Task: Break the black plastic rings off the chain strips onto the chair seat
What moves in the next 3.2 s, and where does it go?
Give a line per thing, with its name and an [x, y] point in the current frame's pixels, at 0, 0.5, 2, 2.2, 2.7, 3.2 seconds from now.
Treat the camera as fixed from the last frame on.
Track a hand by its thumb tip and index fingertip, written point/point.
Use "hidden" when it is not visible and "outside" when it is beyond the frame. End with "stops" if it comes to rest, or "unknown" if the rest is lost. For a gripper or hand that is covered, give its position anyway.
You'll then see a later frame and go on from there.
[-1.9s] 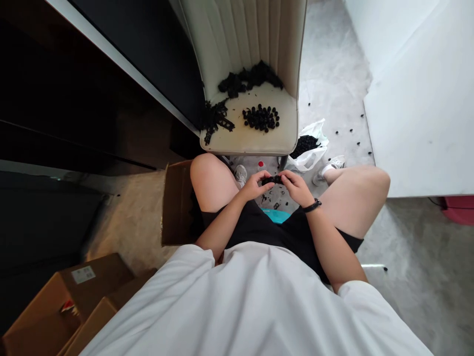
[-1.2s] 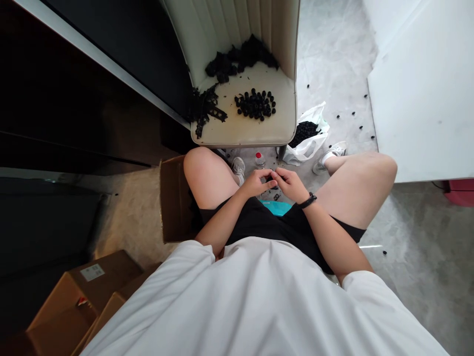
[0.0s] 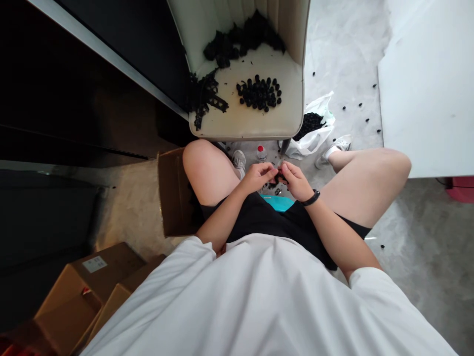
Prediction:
black plastic chain strip: [280, 175] [283, 166] [277, 178] [276, 174] [267, 169] [271, 178]
left hand: [279, 171]/[273, 177] [259, 159]/[265, 160] [262, 154]/[268, 151] [275, 179]/[275, 176] [276, 171]/[272, 173] [279, 182]/[281, 175]
right hand: [283, 164]/[284, 176] [286, 162]/[291, 174] [268, 177]/[279, 183] [274, 169]/[280, 179] [289, 166]/[292, 140] [274, 170]/[267, 156]

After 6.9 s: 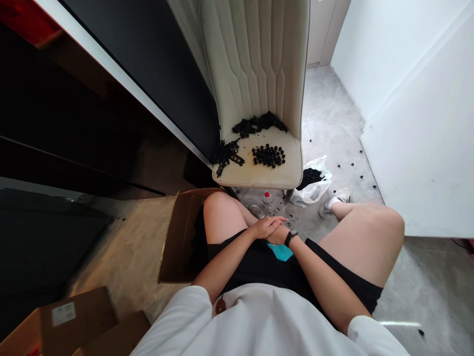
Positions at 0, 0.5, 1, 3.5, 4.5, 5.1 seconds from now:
left hand: [280, 222]/[288, 221] [268, 221]/[278, 217] [268, 229]/[280, 221] [267, 231]/[272, 226] [284, 240]/[283, 229] [284, 223]/[277, 229]
right hand: [266, 235]/[264, 235] [260, 238]/[265, 240] [264, 238]/[269, 235] [265, 231]/[267, 226] [278, 219]/[280, 230] [277, 214]/[275, 229]

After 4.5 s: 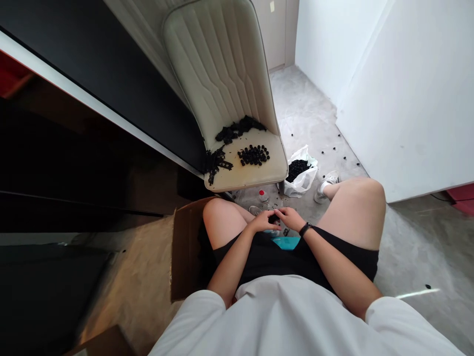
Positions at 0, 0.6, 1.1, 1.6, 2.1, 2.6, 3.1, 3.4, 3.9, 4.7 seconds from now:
black plastic chain strip: [273, 218] [272, 213] [274, 211] [272, 206] [276, 210] [277, 211] [275, 212] [273, 208] [273, 210] [273, 216]
left hand: [283, 229]/[281, 219] [279, 211]/[275, 220] [275, 208]/[274, 217] [275, 204]/[269, 207] [277, 207]/[271, 219] [269, 207]/[267, 218] [266, 209]/[269, 220] [263, 201]/[263, 213] [271, 206]/[269, 217] [266, 202]/[265, 199]
right hand: [274, 210]/[278, 220] [271, 205]/[273, 220] [271, 203]/[270, 214] [274, 200]/[276, 211] [274, 201]/[277, 212] [281, 197]/[285, 210] [278, 201]/[282, 210] [269, 212]/[268, 204] [273, 211]/[274, 214] [269, 213]/[274, 220]

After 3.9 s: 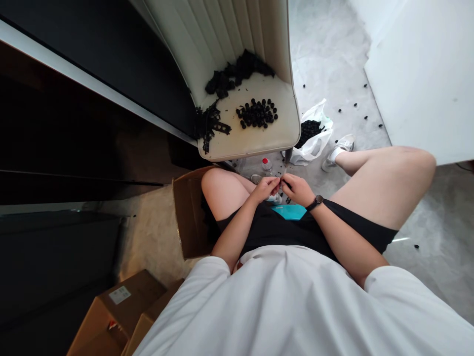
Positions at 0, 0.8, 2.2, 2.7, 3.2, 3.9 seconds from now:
black plastic chain strip: [281, 184] [280, 189] [275, 200] hidden hidden hidden
small black plastic ring: hidden [269, 172] [238, 123] hidden hidden hidden
left hand: [280, 179]/[276, 190] [274, 174]/[272, 171] [241, 124]/[241, 119] [292, 202]/[299, 187] [307, 210]/[310, 193] [304, 207]/[306, 194]
right hand: [281, 184]/[283, 188] [276, 186]/[281, 193] [271, 206]/[273, 203] [273, 183]/[273, 182] [269, 190]/[268, 192] [265, 185]/[266, 185]

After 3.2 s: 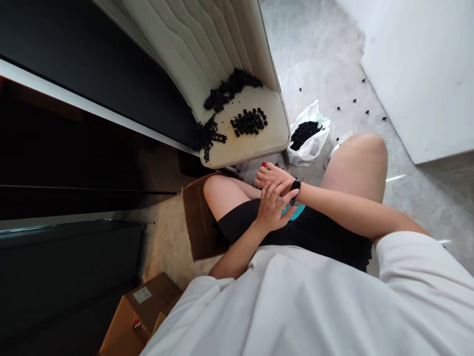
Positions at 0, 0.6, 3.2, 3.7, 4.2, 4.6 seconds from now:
left hand: [294, 208]/[296, 191] [289, 204]/[291, 192] stops

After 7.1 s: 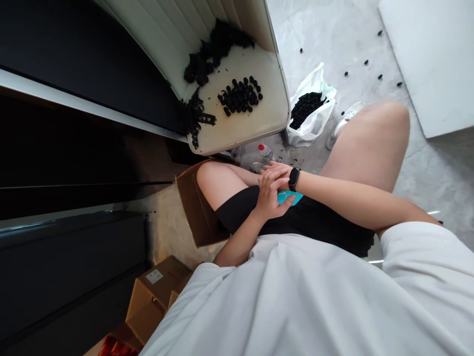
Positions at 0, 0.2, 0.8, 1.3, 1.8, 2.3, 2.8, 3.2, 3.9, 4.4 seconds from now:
black plastic chain strip: hidden hidden [266, 163] [258, 163] [257, 163] [256, 163] [255, 163] [255, 173] [252, 176] [253, 170]
left hand: [294, 197]/[288, 180] [274, 184]/[263, 168] [265, 172]/[265, 162] [253, 170]/[257, 166] [246, 166]/[249, 164] [246, 166]/[250, 164] [251, 169]/[255, 159] [258, 173]/[263, 175] [246, 172]/[257, 178] [259, 171]/[259, 163]
right hand: [282, 170]/[280, 166] [271, 183]/[269, 178] [258, 152]/[265, 159] [254, 153]/[267, 163] [256, 151]/[271, 160] [254, 150]/[272, 159] [251, 157]/[269, 164] [248, 170]/[263, 175] [245, 164]/[256, 173] [248, 159]/[261, 169]

